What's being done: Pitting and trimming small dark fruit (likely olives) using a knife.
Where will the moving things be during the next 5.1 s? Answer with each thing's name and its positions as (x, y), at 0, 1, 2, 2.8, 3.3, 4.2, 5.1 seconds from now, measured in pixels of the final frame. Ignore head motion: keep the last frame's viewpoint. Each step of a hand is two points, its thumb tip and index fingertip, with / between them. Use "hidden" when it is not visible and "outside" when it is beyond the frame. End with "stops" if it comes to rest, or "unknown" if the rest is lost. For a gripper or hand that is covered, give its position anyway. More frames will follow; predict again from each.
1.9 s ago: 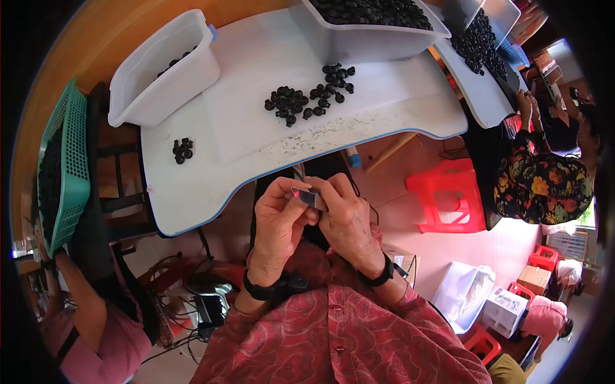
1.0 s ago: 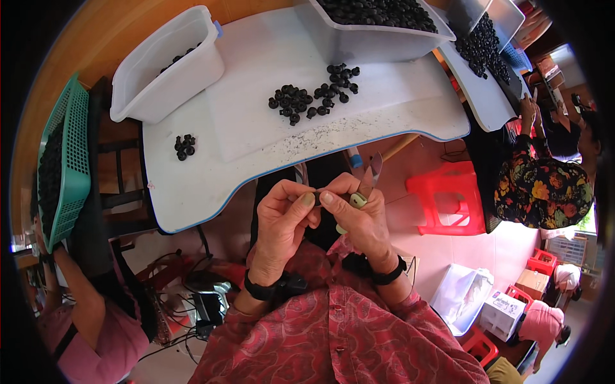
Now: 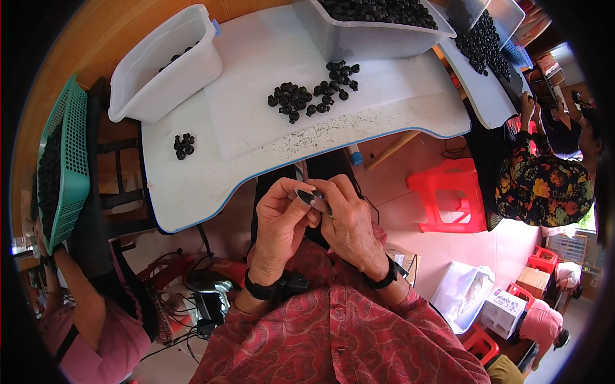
small knife with pale green handle: (324, 205) (325, 208) (321, 207) (320, 207) (320, 208) (359, 195) (353, 188)
left hand: (305, 196)/(309, 189) (305, 201)/(312, 185) (304, 199)/(308, 184) (302, 199)/(309, 187) (301, 199)/(304, 192) (302, 195)/(306, 195) (191, 65)/(197, 66)
right hand: (326, 206)/(316, 182) (325, 205)/(318, 183) (318, 207)/(318, 181) (321, 203)/(319, 183) (324, 203)/(317, 184) (324, 197)/(322, 196) (326, 186)/(323, 187)

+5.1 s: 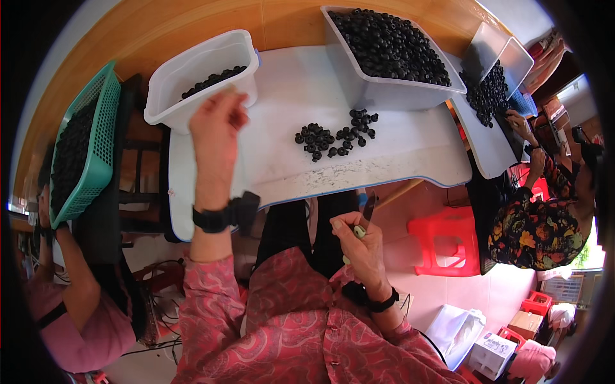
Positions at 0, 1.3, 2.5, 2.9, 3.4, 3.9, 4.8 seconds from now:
small knife with pale green handle: (361, 227) (363, 225) (343, 232) (339, 232) (339, 232) (338, 237) (334, 239)
small dark fruit: (316, 156) (327, 183) (337, 217) (338, 219) (337, 221) (335, 223) (334, 228)
left hand: (237, 92)/(240, 93) (324, 187)/(322, 177) (326, 218)/(331, 211) (327, 223)/(331, 214) (326, 225)/(328, 217) (325, 227)/(327, 221) (325, 233)/(325, 226)
right hand: (338, 222)/(335, 222) (340, 221)/(340, 221) (342, 232)/(341, 209) (339, 232)/(339, 208) (340, 230)/(336, 209) (340, 233)/(336, 213) (336, 236)/(332, 215)

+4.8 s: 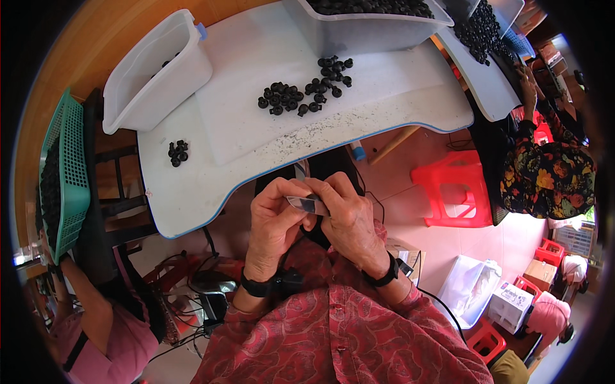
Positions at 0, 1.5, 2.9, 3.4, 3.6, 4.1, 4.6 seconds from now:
small knife with pale green handle: (320, 207) (319, 207) (356, 190) stops
left hand: (304, 204)/(303, 195) (301, 202)/(303, 190) (304, 192)/(305, 183) (295, 189)/(301, 187) (298, 190)/(304, 182) stops
right hand: (322, 203)/(312, 180) (324, 205)/(315, 179) (319, 194)/(317, 189) stops

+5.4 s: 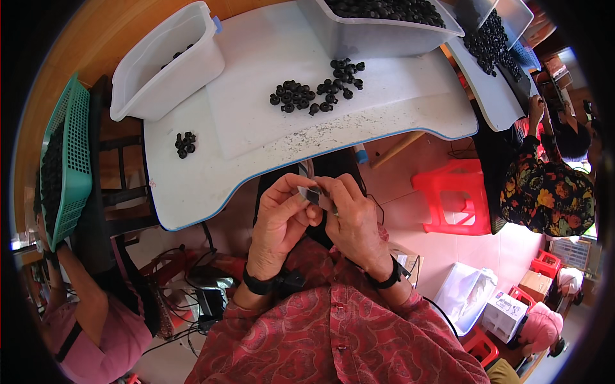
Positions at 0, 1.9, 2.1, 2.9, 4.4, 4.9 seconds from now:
small knife with pale green handle: (327, 203) (323, 207) (325, 203) (355, 189) (366, 185) (373, 191)
small dark fruit: (315, 191) (315, 195) (315, 193) (306, 181) hidden hidden
small dark fruit: (313, 108) (313, 108) (313, 108) (313, 108) (318, 141) (326, 187)
left hand: (302, 192)/(309, 184) (298, 196)/(312, 189) (300, 196)/(313, 190) (293, 175)/(302, 174) (316, 147)/(317, 132) (326, 193)/(326, 177)
right hand: (331, 200)/(321, 182) (326, 202)/(321, 180) (327, 200)/(322, 181) (324, 192)/(323, 195) (337, 183)/(336, 183) (344, 183)/(338, 185)

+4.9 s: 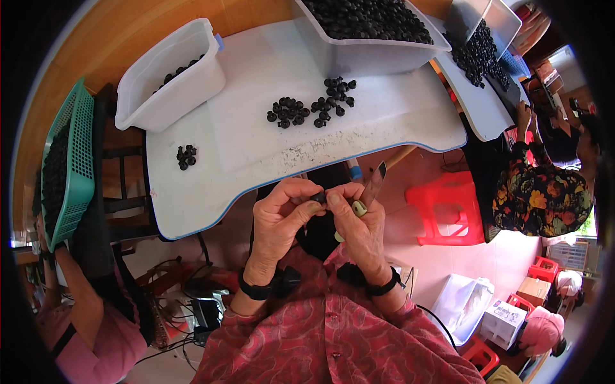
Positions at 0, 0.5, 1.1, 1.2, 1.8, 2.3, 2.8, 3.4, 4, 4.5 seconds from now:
small knife with pale green handle: (363, 202) (365, 207) (367, 210) (366, 210) (324, 222) (324, 221) (347, 213) (346, 216) (323, 217) (318, 216)
small dark fruit: (319, 199) (320, 209) (319, 212) (317, 211) (318, 212) (316, 212) (312, 214) (312, 200) (310, 203) (313, 206)
left hand: (319, 204)/(318, 190) (319, 213)/(323, 197) (310, 213)/(318, 200) (306, 209)/(316, 198) (302, 214)/(311, 203) (302, 214)/(309, 205) (302, 212)/(306, 209) (304, 201)/(308, 196) (296, 202)/(303, 197) (298, 207)/(303, 202)
right hand: (336, 195)/(330, 197) (337, 206)/(331, 212) (336, 212)/(335, 212) (337, 208)/(335, 203) (326, 218)/(319, 193) (323, 218)/(317, 194) (336, 204)/(330, 190) (319, 207)/(323, 200) (325, 211)/(320, 195) (326, 215)/(313, 197)

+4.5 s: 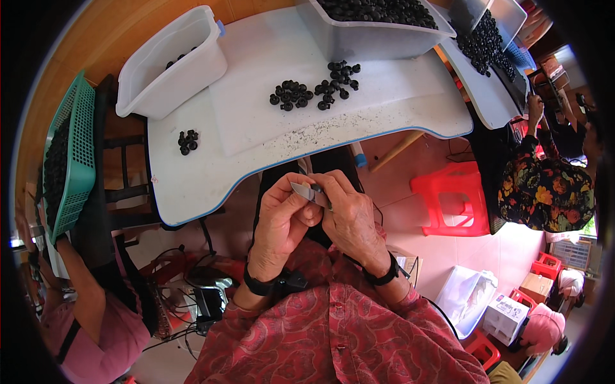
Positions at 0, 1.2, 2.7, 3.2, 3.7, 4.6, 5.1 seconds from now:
small knife with pale green handle: (322, 199) (322, 199) (348, 189) (353, 195) (347, 192) (353, 188) (319, 198)
left hand: (301, 189)/(306, 184) (299, 194)/(306, 189) (303, 195)/(308, 194) (301, 180)/(307, 180) (299, 177)/(306, 187) (305, 187)/(311, 181) (295, 184)/(306, 182)
right hand: (330, 198)/(317, 179) (326, 199)/(315, 179) (335, 189)/(328, 170) (317, 190)/(319, 181) (314, 190)/(317, 183) (328, 183)/(323, 189) (320, 199)/(311, 173)

